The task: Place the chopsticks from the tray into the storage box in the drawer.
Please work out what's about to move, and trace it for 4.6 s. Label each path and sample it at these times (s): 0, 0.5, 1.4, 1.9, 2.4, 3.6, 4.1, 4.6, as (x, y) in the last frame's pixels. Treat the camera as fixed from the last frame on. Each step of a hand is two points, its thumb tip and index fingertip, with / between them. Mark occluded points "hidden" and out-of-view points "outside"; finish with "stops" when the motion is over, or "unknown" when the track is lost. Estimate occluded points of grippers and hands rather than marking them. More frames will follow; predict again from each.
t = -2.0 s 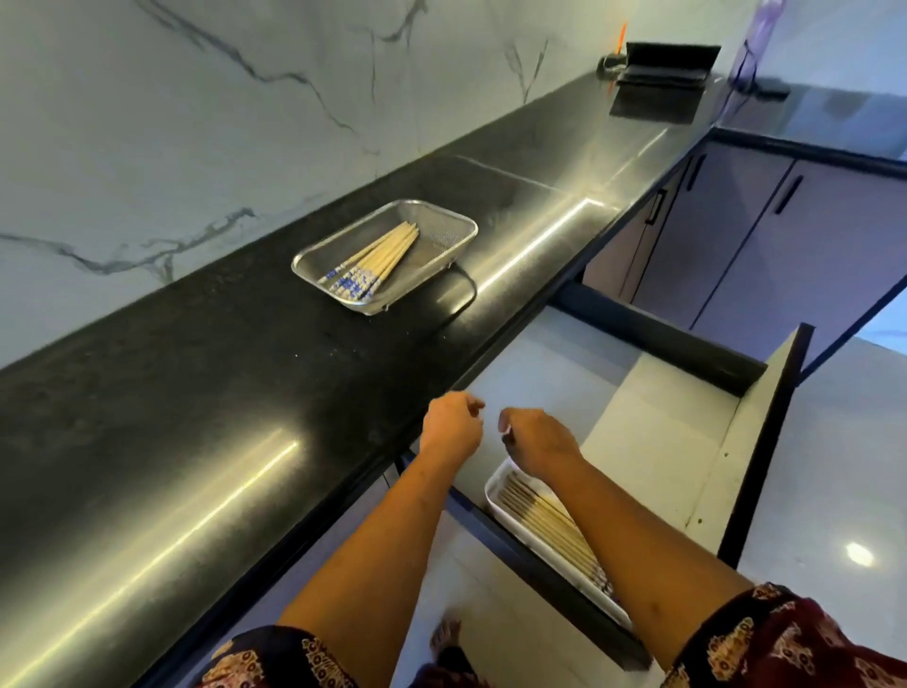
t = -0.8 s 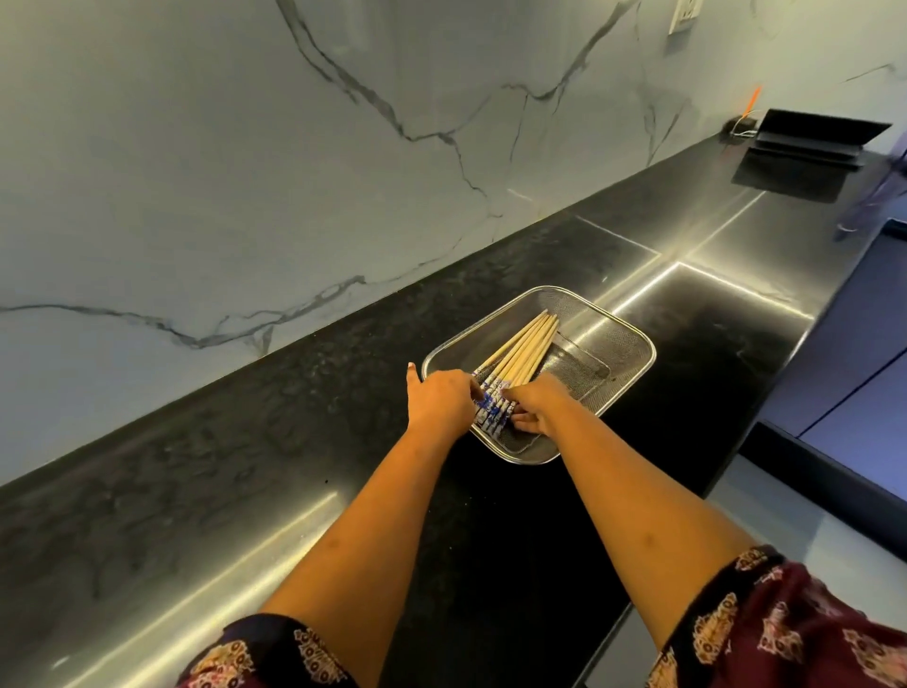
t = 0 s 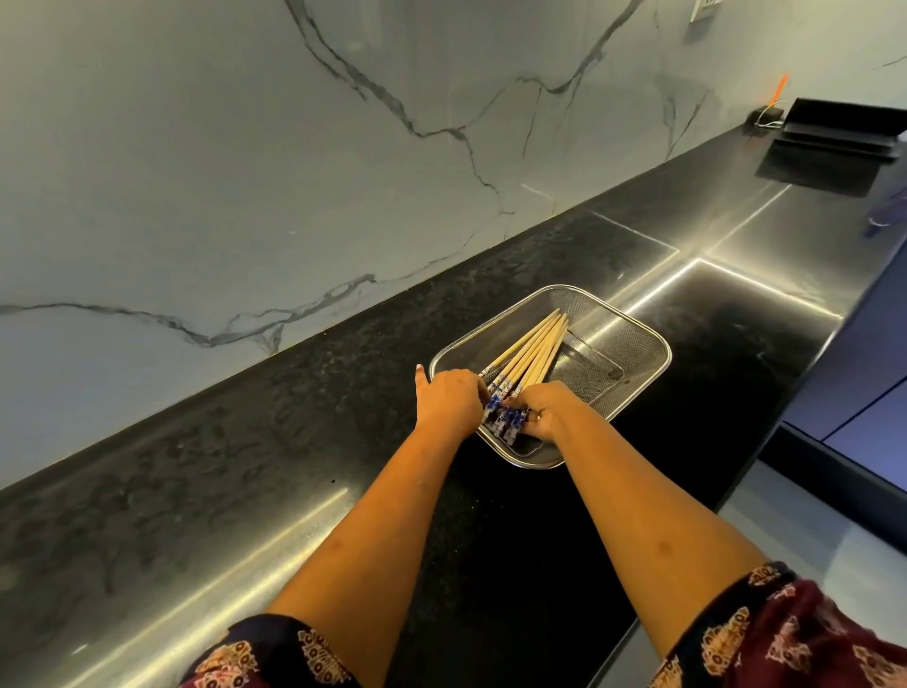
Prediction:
bunch of wooden chopsticks with blue patterned ends: (531, 376) (519, 352) (663, 607) (744, 657) (749, 677) outside outside outside
left hand: (472, 397)/(490, 391) (485, 337)/(470, 323) (678, 589)/(689, 579) (787, 663)/(801, 651) outside/(811, 675) outside outside outside
right hand: (509, 411)/(509, 399) (503, 384)/(491, 381) (859, 635)/(753, 617) outside/(797, 642) (900, 687)/(804, 662) outside outside outside

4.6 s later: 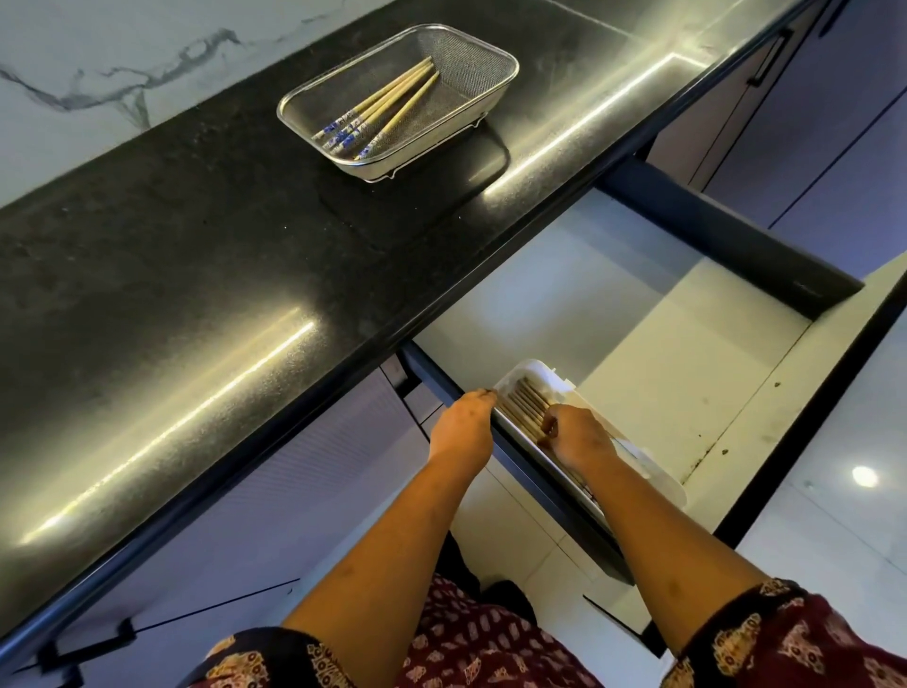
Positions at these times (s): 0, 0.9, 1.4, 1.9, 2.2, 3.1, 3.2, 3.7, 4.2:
bunch of wooden chopsticks with blue patterned ends: (380, 108) (380, 108) (380, 108) (368, 97) (382, 109) (353, 79) (350, 76) (358, 160) (425, 266)
left hand: (482, 417)/(495, 388) (456, 364)/(466, 326) (342, 178)/(350, 145) (307, 110)/(329, 92) (326, 114)/(344, 115) (302, 86)/(321, 79) (306, 88)/(319, 80) (345, 107)/(374, 120) (408, 225)/(409, 208)
right hand: (550, 431)/(545, 432) (500, 351)/(502, 350) (382, 151)/(372, 151) (373, 115)/(369, 116) (374, 130)/(397, 126) (335, 94)/(330, 91) (332, 91)/(324, 89) (344, 176)/(329, 174) (570, 274)/(504, 283)

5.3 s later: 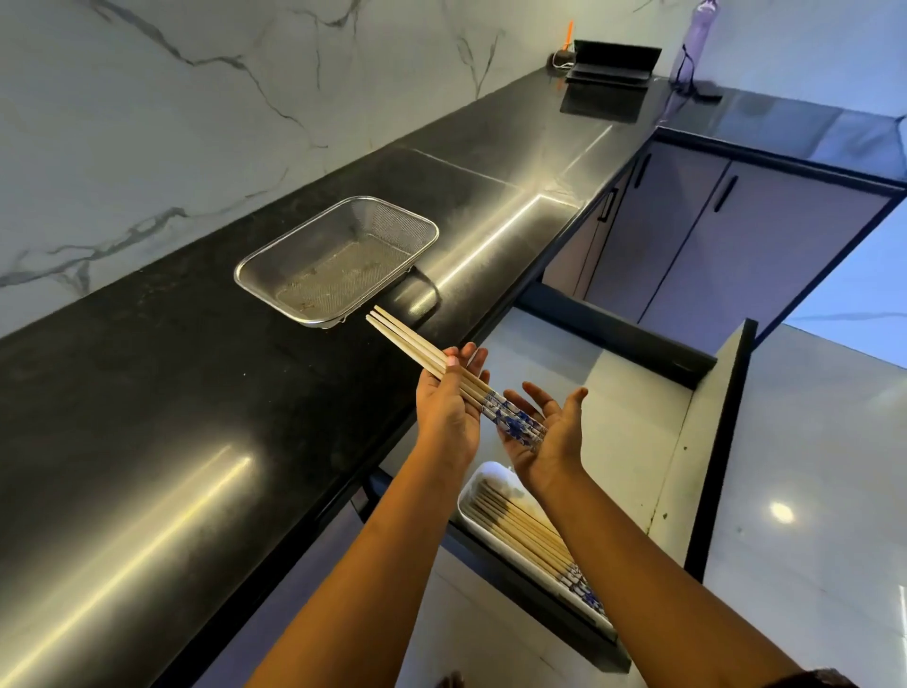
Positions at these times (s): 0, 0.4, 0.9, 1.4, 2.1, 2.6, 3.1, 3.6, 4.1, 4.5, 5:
bunch of wooden chopsticks with blue patterned ends: (456, 376) (463, 369) (485, 413) (542, 465) (575, 531) (544, 547) (541, 547) (543, 548) hidden hidden hidden
left hand: (454, 358)/(461, 348) (465, 355)/(470, 346) (489, 391)/(498, 382) (549, 442)/(553, 430) (514, 545)/(470, 513) (520, 550)/(467, 509) (523, 553)/(469, 510) (523, 557)/(469, 512) (520, 559)/(470, 513) (521, 560)/(470, 514) (592, 540)/(550, 510)
right hand: (574, 387)/(520, 386) (578, 387)/(527, 384) (520, 378)/(513, 385) (512, 427)/(506, 437) (530, 505)/(547, 508) (513, 530)/(515, 528) (496, 512)/(500, 512) (525, 534)/(531, 550) (528, 543)/(528, 547) (531, 549)/(516, 534) (604, 529)/(576, 514)

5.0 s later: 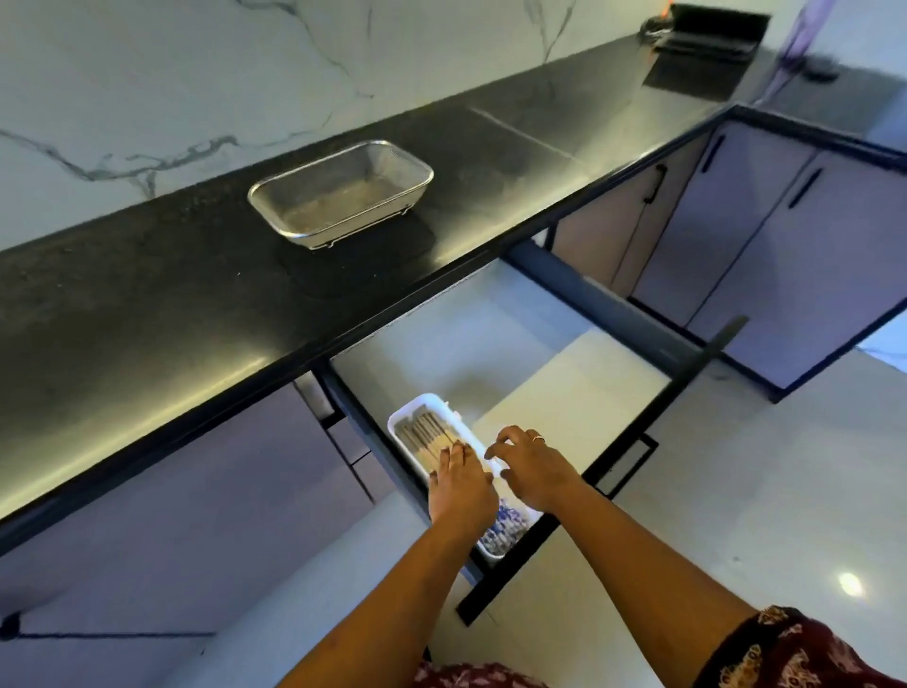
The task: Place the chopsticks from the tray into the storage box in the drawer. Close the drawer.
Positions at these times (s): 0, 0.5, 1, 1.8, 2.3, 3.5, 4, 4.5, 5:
kitchen drawer with black edges and handle: (517, 390) (517, 390) (517, 390) (542, 377) (584, 382) (497, 330) (482, 319) (466, 311) (458, 315)
left hand: (485, 469)/(460, 439) (604, 469)/(597, 426) (647, 430)/(628, 395) (592, 438)/(546, 418) (692, 483)/(628, 455) (526, 388)/(501, 348) (474, 327)/(463, 335) (404, 315)/(426, 339) (395, 294)/(422, 298)
right hand: (504, 466)/(487, 450) (608, 431)/(667, 399) (652, 394)/(705, 355) (631, 376)/(637, 344) (713, 460)/(653, 405) (547, 356)/(524, 315) (519, 317)/(525, 325) (491, 308)/(486, 294) (482, 301)/(462, 279)

